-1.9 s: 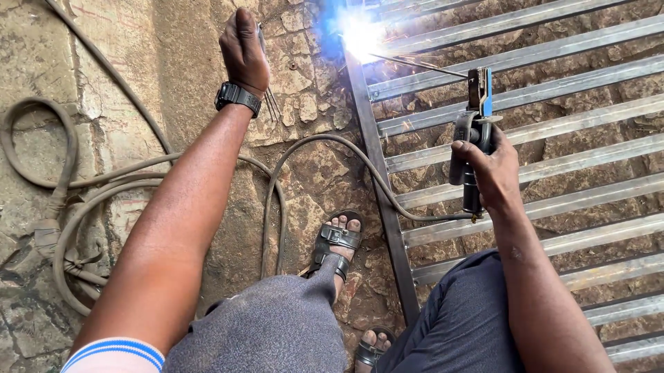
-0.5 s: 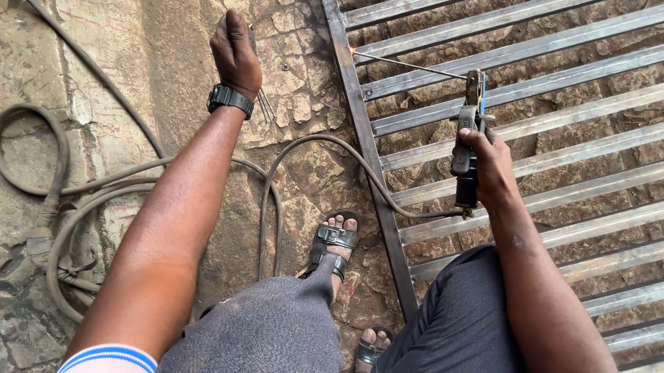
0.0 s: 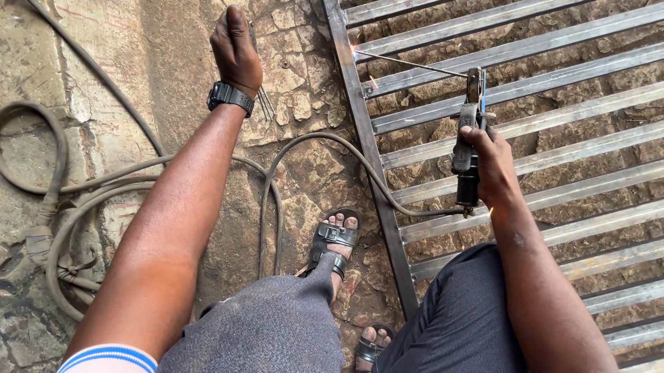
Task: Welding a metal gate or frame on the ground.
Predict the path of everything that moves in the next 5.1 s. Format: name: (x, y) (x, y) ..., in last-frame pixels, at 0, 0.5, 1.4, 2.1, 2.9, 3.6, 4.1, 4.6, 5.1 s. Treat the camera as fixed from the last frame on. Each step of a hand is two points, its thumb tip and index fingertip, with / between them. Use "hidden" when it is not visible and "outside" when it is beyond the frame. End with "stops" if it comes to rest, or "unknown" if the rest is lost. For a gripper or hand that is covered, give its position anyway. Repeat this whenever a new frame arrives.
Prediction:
welding electrode holder with rod: (471, 139) (471, 140) (469, 139) (469, 140) (474, 137) (472, 143) (473, 143) (445, 135) (515, 146)
right hand: (468, 131)/(466, 133) (467, 132)/(465, 135) (465, 130)/(463, 133) (465, 131)/(464, 136) (472, 131)/(469, 135) (469, 132)/(468, 138) (471, 132)/(469, 139) (431, 160)/(453, 125) (513, 143)/(506, 133)

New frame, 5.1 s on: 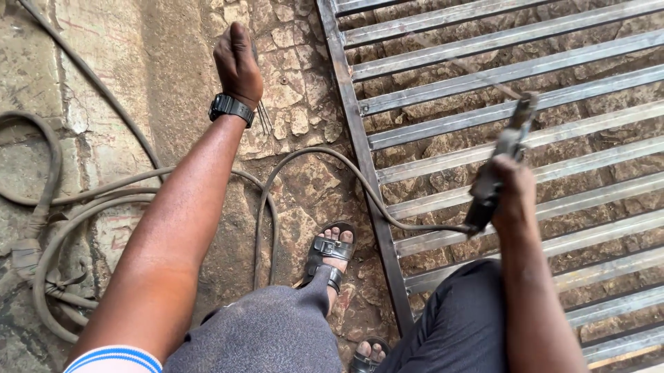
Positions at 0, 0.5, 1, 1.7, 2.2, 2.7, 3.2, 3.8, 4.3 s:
welding electrode holder with rod: (501, 163) (440, 166) (426, 161) (395, 161) (430, 158) (421, 158) (420, 161) (431, 163) (430, 164)
right hand: (500, 159)/(493, 151) (429, 166)/(435, 158) (410, 165)/(422, 156) (383, 194)/(412, 152) (405, 170)/(429, 155) (394, 172)/(415, 152) (394, 175)/(414, 154) (411, 172)/(427, 161) (410, 171)/(422, 158)

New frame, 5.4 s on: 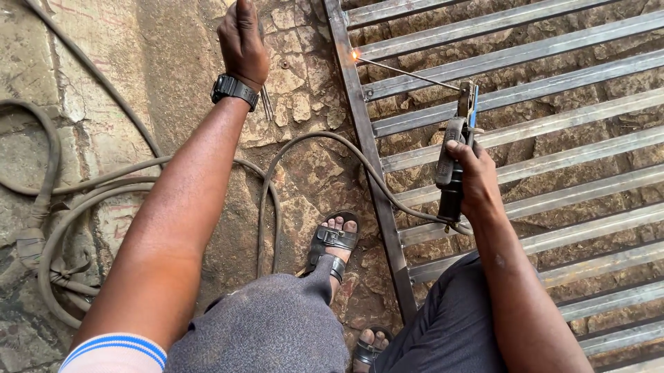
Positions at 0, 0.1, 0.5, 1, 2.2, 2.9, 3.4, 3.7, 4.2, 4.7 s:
welding electrode holder with rod: (458, 150) (457, 151) (457, 149) (462, 147) (460, 147) (485, 183) (470, 177) (473, 176) (474, 178) (480, 178)
right hand: (451, 145)/(452, 147) (451, 145)/(451, 147) (452, 142)/(451, 146) (457, 142)/(457, 144) (456, 140)/(454, 140) (487, 178)/(480, 179) (469, 166)/(466, 170) (472, 166)/(466, 169) (480, 164)/(471, 172) (489, 161)/(477, 167)

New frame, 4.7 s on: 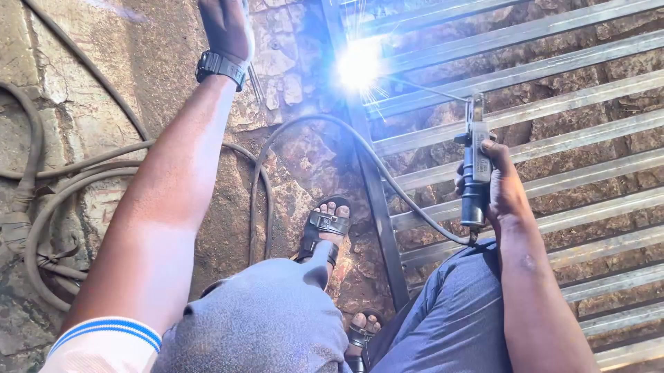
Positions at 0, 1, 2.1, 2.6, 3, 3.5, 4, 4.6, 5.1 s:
welding electrode holder with rod: (475, 163) (464, 163) (472, 167) (466, 171) (465, 172) (467, 172) (471, 169) (464, 172) (468, 175)
right hand: (486, 144)/(473, 151) (465, 153)/(459, 160) (485, 147)/(467, 153) (477, 152)/(460, 157) (476, 152)/(460, 156) (480, 150)/(460, 155) (486, 148)/(461, 149) (478, 150)/(457, 154) (481, 150)/(458, 157)

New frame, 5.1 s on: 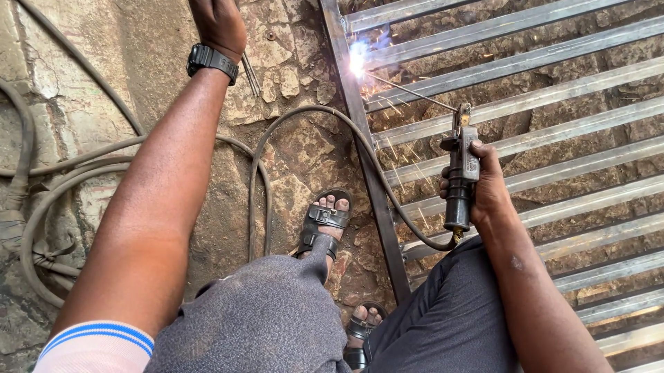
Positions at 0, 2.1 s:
right hand: (476, 144)/(453, 152) (480, 157)/(455, 154)

